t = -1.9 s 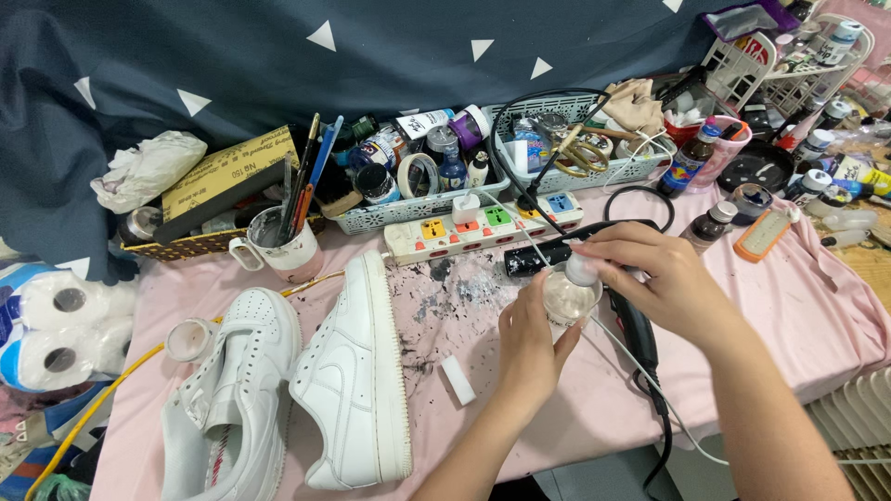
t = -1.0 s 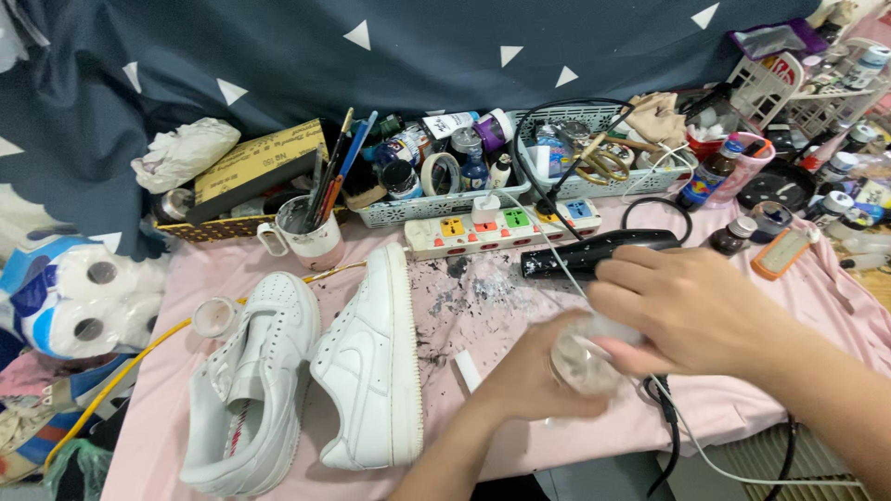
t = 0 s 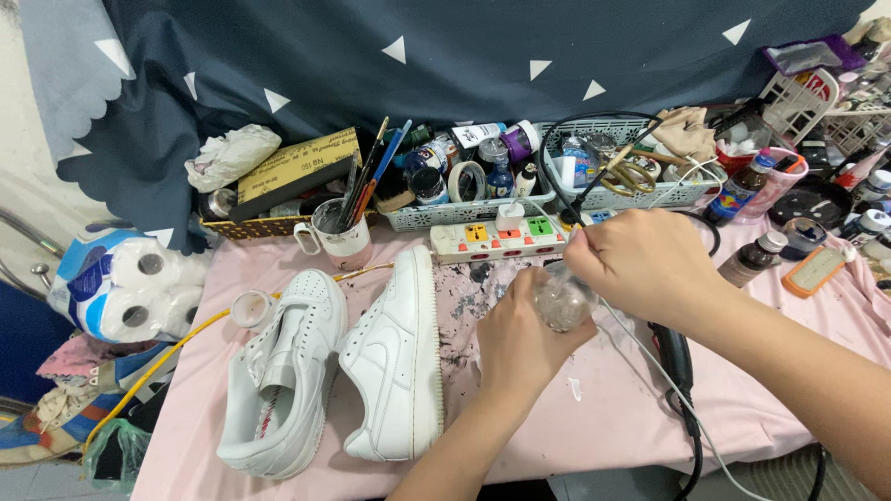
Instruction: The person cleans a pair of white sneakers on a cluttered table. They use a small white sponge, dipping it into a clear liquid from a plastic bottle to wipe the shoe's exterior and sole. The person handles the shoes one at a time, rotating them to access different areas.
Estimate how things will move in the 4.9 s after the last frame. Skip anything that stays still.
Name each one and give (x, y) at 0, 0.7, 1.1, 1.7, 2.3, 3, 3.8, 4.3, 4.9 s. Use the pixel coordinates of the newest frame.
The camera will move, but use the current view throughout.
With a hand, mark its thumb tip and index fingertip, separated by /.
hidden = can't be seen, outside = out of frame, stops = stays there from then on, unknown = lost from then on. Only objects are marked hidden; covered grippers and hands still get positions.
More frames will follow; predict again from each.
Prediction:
clear plastic bottle: (560, 303) (190, 224) (233, 203) (250, 223) stops
white bottle cap: (396, 232) (124, 141) (202, 151) (220, 177) stops
small white sponge: (485, 371) (485, 371) (485, 371) (478, 363) (459, 349) (411, 362) hidden hidden (427, 265)
left hand: (595, 325)/(543, 277) (232, 200)/(189, 180) (255, 183)/(221, 176) (272, 255)/(211, 209) (386, 383)/(349, 368) (392, 374)/(367, 354) (392, 377)/(368, 350) stops
right hand: (571, 236)/(604, 261) (510, 327)/(513, 320) (525, 310)/(508, 316) (496, 373)/(496, 355) (490, 340)/(474, 326) (459, 372)/(451, 357) (471, 375)/(435, 362) (475, 377)/(441, 366) (467, 282)/(453, 266)

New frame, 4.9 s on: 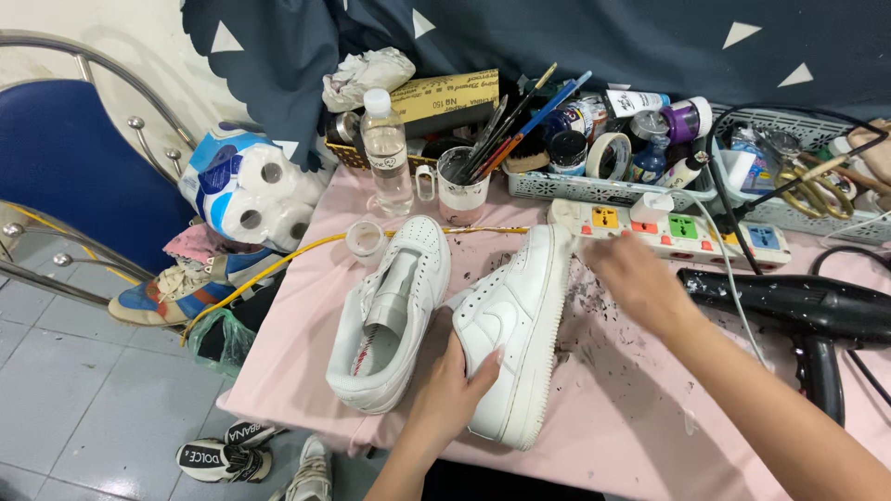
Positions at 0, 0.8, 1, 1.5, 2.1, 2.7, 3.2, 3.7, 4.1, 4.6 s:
small white sponge: (582, 248) (576, 257) (604, 257) (688, 255) (657, 299) (615, 372) (638, 369) (657, 324) (660, 336) (604, 258)
white sneaker: (514, 331) (511, 336) (511, 335) (556, 344) (552, 344) (551, 354) (551, 355) (548, 350) (546, 334) (544, 351)
left hand: (497, 356)/(470, 317) (498, 357)/(473, 322) (498, 357)/(474, 321) (516, 384)/(488, 355) (514, 337)/(484, 315) (517, 343)/(485, 324) (517, 340)/(489, 323) (513, 333)/(482, 323) (504, 322)/(483, 322) (525, 361)/(520, 335)
right hand: (594, 272)/(585, 251) (558, 286)/(564, 270) (545, 364)/(546, 346) (697, 271)/(703, 244) (667, 314)/(671, 295) (632, 389)/(636, 370) (620, 386)/(628, 375) (658, 341)/(670, 331) (663, 355)/(677, 337) (600, 285)/(611, 271)

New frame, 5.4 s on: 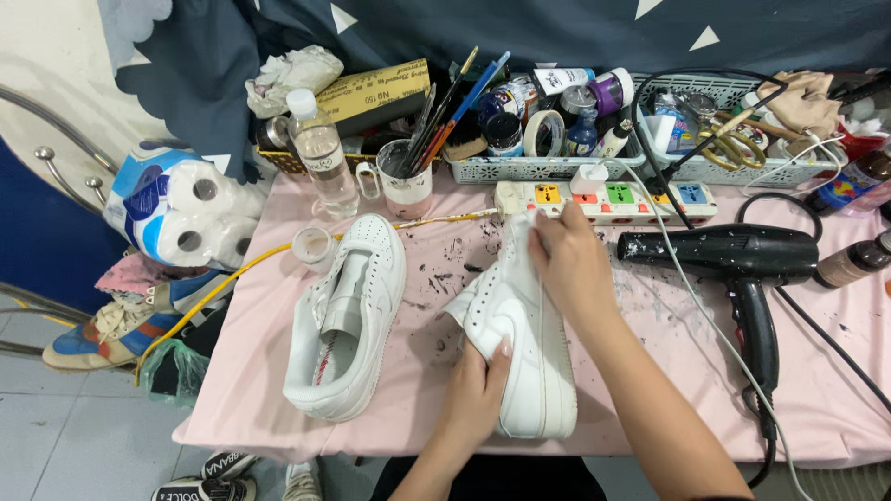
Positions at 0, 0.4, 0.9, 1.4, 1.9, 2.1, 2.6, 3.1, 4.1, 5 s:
small white sponge: (533, 214) (556, 329) (581, 324) (560, 330) (570, 295) (559, 304) (609, 349) (636, 346) (576, 410) (715, 362)
white sneaker: (521, 334) (512, 325) (525, 332) (523, 329) (525, 328) (525, 328) (524, 329) (523, 329) (523, 319) (512, 304)
left hand: (503, 341)/(490, 314) (503, 346)/(492, 326) (503, 344)/(492, 315) (503, 345)/(491, 322) (504, 346)/(494, 322) (503, 346)/(492, 321) (504, 344)/(492, 320) (528, 399)/(516, 373) (522, 383)/(518, 364) (535, 345)/(519, 306)
right hand: (532, 230)/(538, 213) (549, 352)/(553, 333) (574, 341)/(574, 316) (571, 356)/(564, 334) (588, 311)/(573, 287) (573, 321)/(565, 297) (629, 351)/(603, 330) (660, 352)/(649, 323) (590, 443)/(577, 409) (714, 385)/(784, 324)

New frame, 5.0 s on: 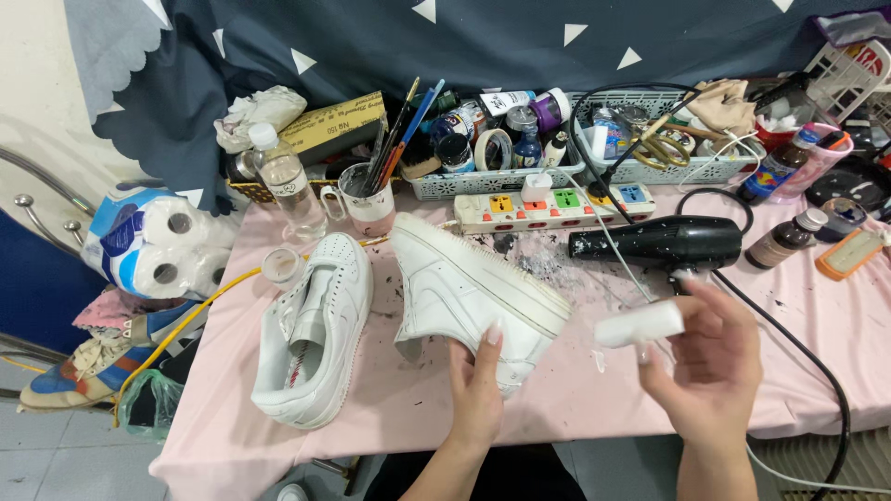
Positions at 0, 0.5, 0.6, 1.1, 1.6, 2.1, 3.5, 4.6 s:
small white sponge: (638, 326) (535, 287) (545, 293) (585, 295) (597, 320) (488, 317) (564, 308) (592, 280)
white sneaker: (471, 299) (434, 290) (440, 286) (455, 283) (450, 305) (479, 328) (466, 325) (443, 280)
left hand: (492, 333)/(479, 301) (512, 336)/(490, 310) (508, 334)/(485, 309) (505, 329)/(487, 302) (423, 338)/(429, 302) (427, 331)/(460, 305) (422, 378)/(436, 373) (465, 316)/(468, 282)
right hand: (639, 346)/(689, 285) (556, 319)/(553, 298) (560, 319)/(561, 306) (594, 312)/(610, 292) (595, 335)/(616, 312) (516, 349)/(508, 329) (585, 310)/(583, 285) (612, 300)/(606, 274)

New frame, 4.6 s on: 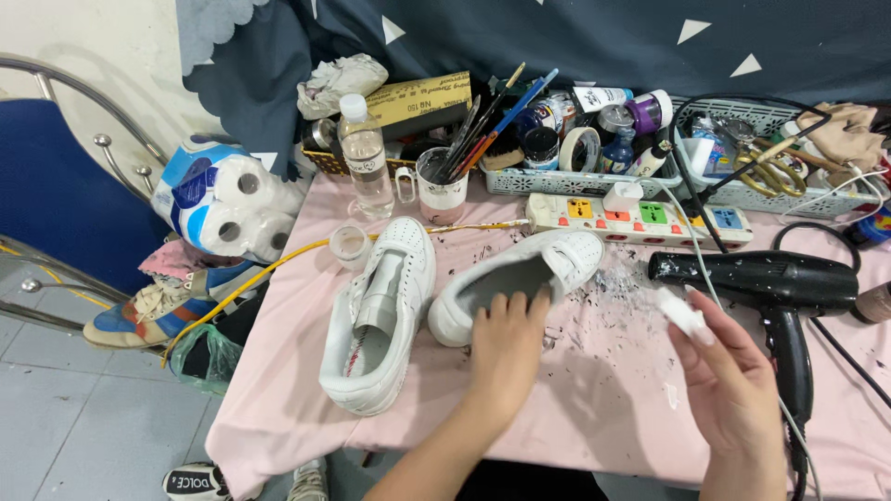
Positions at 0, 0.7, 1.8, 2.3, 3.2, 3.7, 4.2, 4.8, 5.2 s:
small white sponge: (681, 313) (480, 310) hidden (530, 302) (538, 300) (600, 259) (633, 256) (602, 268) (649, 262)
white sneaker: (512, 285) (531, 336) (542, 340) (542, 342) (538, 344) (543, 336) stops
left hand: (530, 327)/(539, 293) (498, 382)/(439, 328) (508, 397)/(449, 325) (503, 400)/(463, 324) (496, 397)/(462, 322) stops
right hand: (702, 338)/(698, 309) (506, 323)/(488, 303) (535, 345)/(498, 323) (566, 317)/(527, 298) (581, 304)/(552, 284) (634, 283)/(610, 257) (652, 275)/(644, 252) (643, 290)/(617, 264) (664, 281)/(656, 260)

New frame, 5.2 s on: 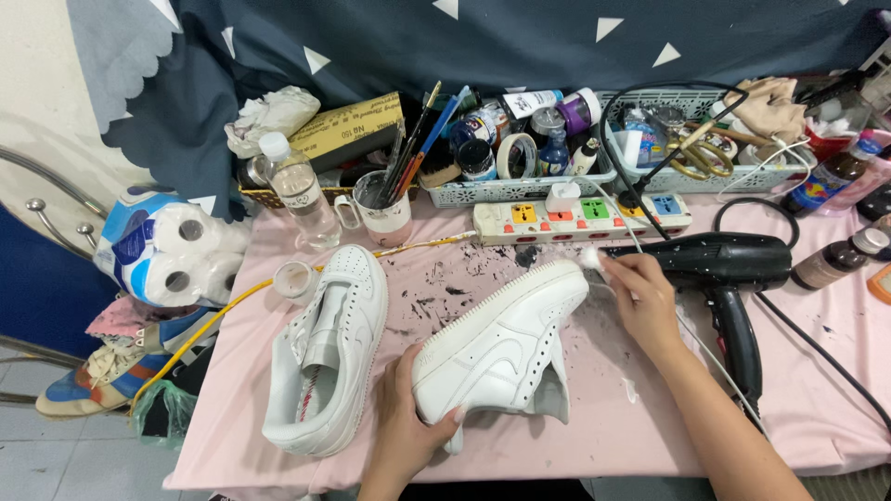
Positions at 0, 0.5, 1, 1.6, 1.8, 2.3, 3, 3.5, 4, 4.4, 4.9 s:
small white sponge: (592, 259) (545, 277) (497, 297) (423, 353) (447, 340) (509, 305) (581, 265) (585, 264) (635, 259) (585, 298) (602, 356)
left hand: (460, 414)/(415, 345) (460, 416)/(414, 345) (458, 417)/(414, 346) (465, 415)/(394, 341) (465, 418)/(399, 341) (464, 416)/(411, 341) (458, 418)/(424, 346) (469, 406)/(435, 344) (424, 354)/(450, 315) (444, 324)/(457, 303) (448, 330)/(458, 294)
right hand: (609, 275)/(598, 256) (580, 293)/(552, 275) (528, 320)/(521, 299) (466, 360)/(426, 341) (487, 349)/(452, 334) (485, 363)/(450, 346) (604, 288)/(592, 268) (607, 281)/(596, 261) (641, 269)/(637, 247) (598, 302)/(591, 285) (611, 364)/(610, 348)

